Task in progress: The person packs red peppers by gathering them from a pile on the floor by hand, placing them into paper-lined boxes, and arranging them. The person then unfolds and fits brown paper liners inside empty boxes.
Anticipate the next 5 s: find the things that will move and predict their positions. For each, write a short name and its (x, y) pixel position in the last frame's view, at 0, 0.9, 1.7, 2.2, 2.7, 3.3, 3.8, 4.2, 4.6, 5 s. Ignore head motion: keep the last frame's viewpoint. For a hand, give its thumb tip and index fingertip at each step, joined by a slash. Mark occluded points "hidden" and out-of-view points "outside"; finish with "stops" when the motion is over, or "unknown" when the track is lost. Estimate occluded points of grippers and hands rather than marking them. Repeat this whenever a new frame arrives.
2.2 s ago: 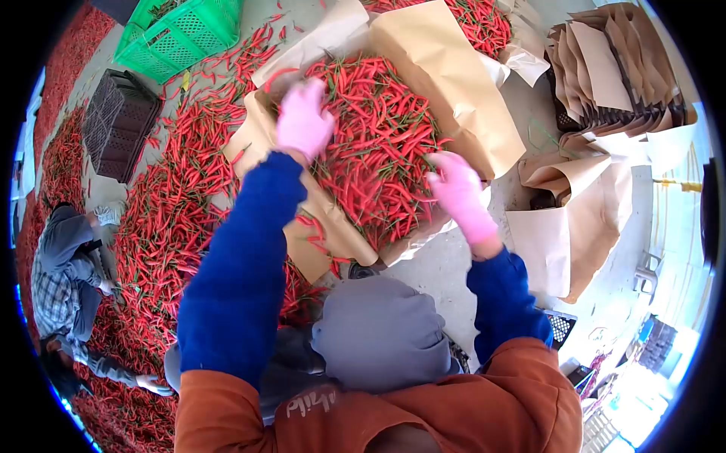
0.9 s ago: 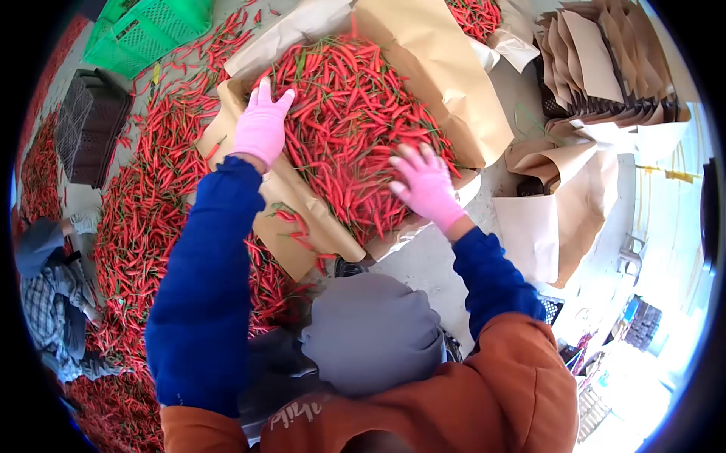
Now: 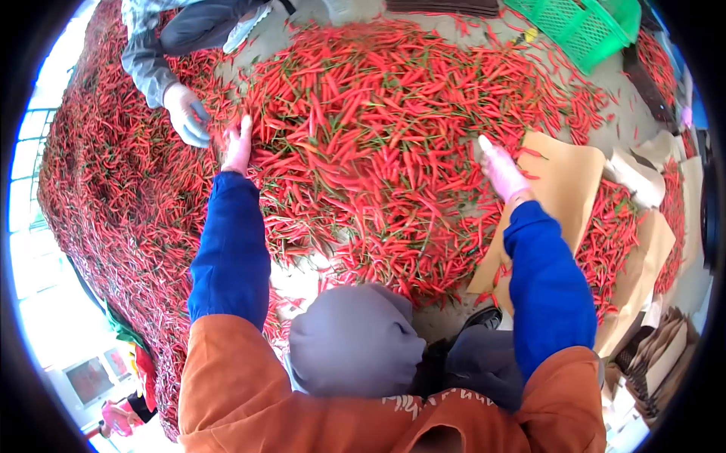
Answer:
bunch of red peppers: (363, 153) (340, 143) (356, 169) (364, 189) (456, 191) (636, 263) hidden hidden hidden hidden
left hand: (246, 115)/(243, 117) (272, 107)/(282, 104) (319, 153)/(330, 148) (333, 169)/(345, 162) (394, 155)/(422, 152) (667, 261)/(662, 236) (598, 256)/(612, 236) (596, 264)/(611, 245) (601, 248)/(613, 232) (593, 237)/(608, 215)
right hand: (481, 145)/(481, 144) (415, 147)/(397, 151) (408, 161)/(389, 166) (404, 168)/(388, 166) (541, 162)/(489, 170) (641, 297)/(632, 278) (612, 326)/(620, 325) (608, 239)/(623, 221) (629, 224)/(632, 214) (588, 279)/(607, 262)

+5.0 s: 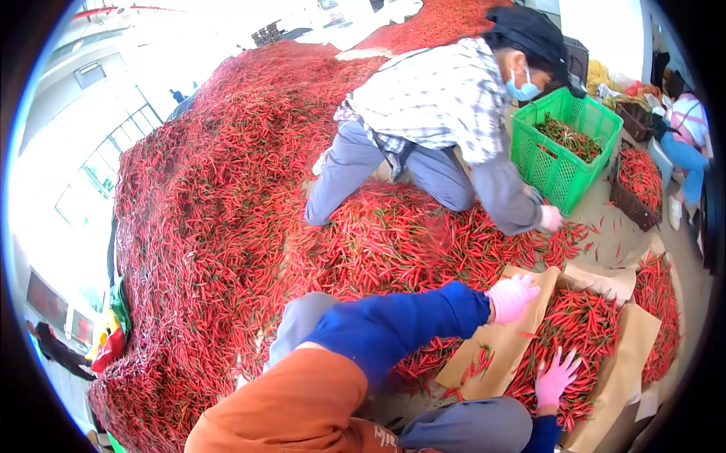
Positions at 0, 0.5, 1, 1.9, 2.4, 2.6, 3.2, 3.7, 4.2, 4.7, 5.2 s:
bunch of red peppers: hidden hidden (365, 313) (367, 307) (357, 290) (356, 280) (517, 301) (591, 357) hidden hidden hidden
left hand: (518, 305)/(533, 290) (357, 245)/(358, 234) (318, 294)/(307, 292) (344, 298)/(342, 292) (332, 288)/(333, 280) (330, 271)/(334, 261) (495, 290)/(502, 260) (592, 323)/(604, 301) (569, 347)/(587, 332) (521, 403)/(537, 392) (556, 345)/(561, 335)
right hand: (545, 365)/(564, 349) (519, 333)/(533, 309) (416, 298)/(443, 296) (390, 288)/(392, 291) (363, 274)/(374, 262) (361, 256)/(373, 242) (546, 315)/(557, 291) (590, 389)/(599, 387) (587, 414)/(597, 410) (567, 373)/(575, 360) (592, 352)/(596, 345)

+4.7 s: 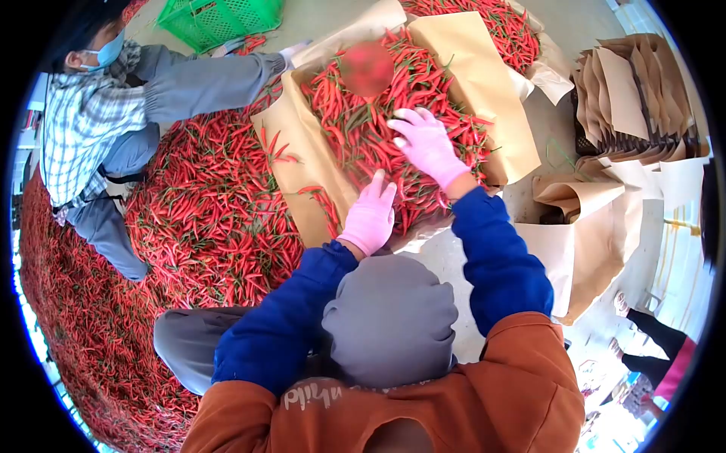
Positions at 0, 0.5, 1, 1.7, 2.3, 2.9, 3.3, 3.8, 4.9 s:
left hand: (390, 210)/(392, 185) (351, 131)/(345, 118) (350, 157)/(339, 158) (364, 182)/(356, 168) (434, 146)/(430, 132) (384, 174)/(378, 170) (395, 193)/(389, 187) (403, 169)/(402, 156) (319, 105)/(326, 92)
right hand: (401, 138)/(394, 120) (402, 96)/(398, 86) (423, 79)/(417, 63) (485, 169)/(487, 168) (534, 328)/(536, 327) (477, 188)/(481, 187) (480, 182)/(486, 174) (551, 361)/(557, 359) (325, 94)/(317, 76)

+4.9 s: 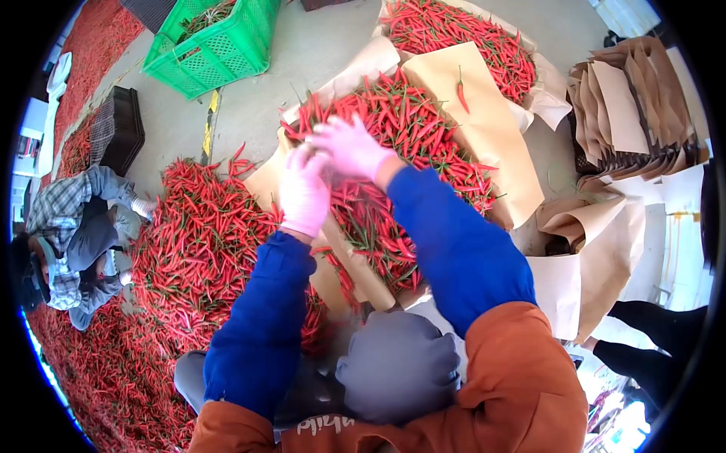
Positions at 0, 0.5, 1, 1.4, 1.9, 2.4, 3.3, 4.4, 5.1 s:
left hand: (320, 172)/(325, 157) (273, 164)/(271, 148) (293, 148)/(290, 150) (320, 134)/(312, 110) (319, 156)/(330, 136) (395, 259)/(400, 235) (399, 289)/(404, 280) (364, 292)/(378, 282) (398, 283)/(407, 273)
right hand: (324, 156)/(314, 136) (326, 112)/(322, 107) (516, 195)/(523, 180) (578, 356)/(585, 347) (398, 96)/(398, 81) (411, 212)/(409, 179) (471, 210)/(468, 196) (416, 245)/(419, 239) (551, 392)/(563, 380)

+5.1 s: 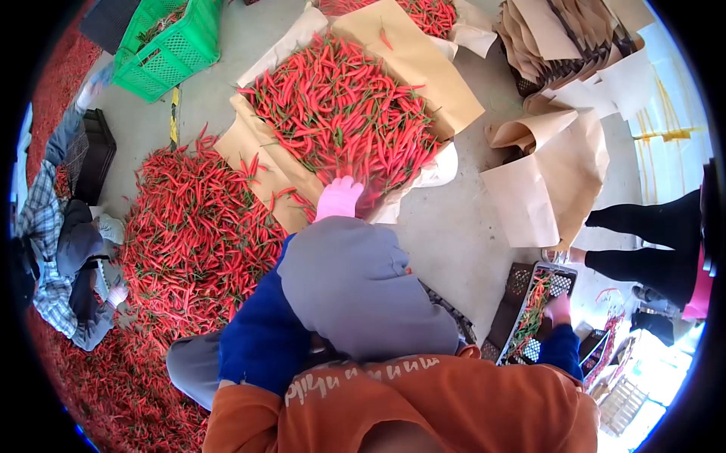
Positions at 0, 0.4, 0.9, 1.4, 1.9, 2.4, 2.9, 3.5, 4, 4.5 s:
left hand: (356, 198)/(363, 187) (345, 188)/(346, 175) (338, 194)/(336, 182) (358, 201)/(362, 193) (297, 120)/(292, 102) (275, 94)/(258, 83) (253, 89)/(253, 79) (251, 94)/(254, 87) (256, 94)/(256, 93) (286, 162)/(287, 160)
right hand: (551, 302)/(561, 288) (360, 145)/(375, 147) (374, 138)/(377, 141) (497, 176)/(496, 173) (503, 196)/(512, 178) (318, 54)/(322, 37) (371, 34)/(377, 32) (356, 61)/(354, 54) (289, 129)/(289, 102) (435, 157)/(439, 161)

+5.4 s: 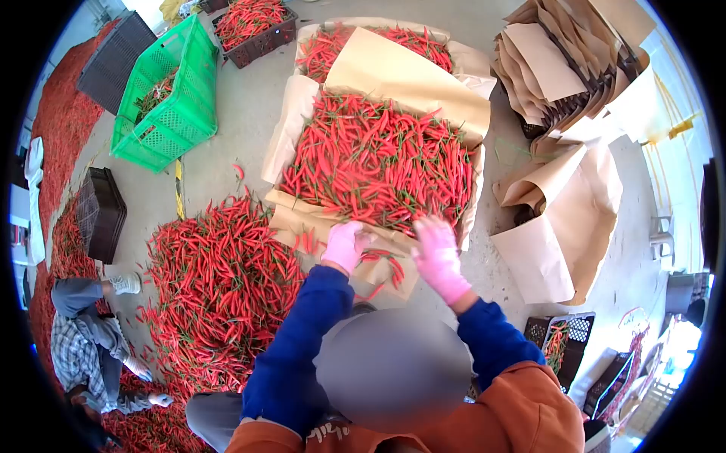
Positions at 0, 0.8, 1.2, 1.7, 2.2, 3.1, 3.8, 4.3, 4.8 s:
paper-lined box of red peppers: (380, 161) (374, 112) (375, 81) (381, 98) stops
left hand: (371, 239)/(367, 235) (353, 183)/(352, 178) (278, 271)/(277, 260) (199, 290)/(199, 283) (167, 339)/(162, 323) (171, 320)/(168, 307) (169, 323)/(165, 310) (169, 332)/(165, 318) (178, 342)/(175, 326)
right hand: (418, 245)/(421, 218) (389, 170)/(385, 153) (393, 121)/(390, 105) (419, 200)/(425, 177) (316, 215)/(322, 196) (322, 261)/(314, 249) (319, 201)/(320, 188) (359, 278)/(372, 255) (457, 263)/(461, 243)

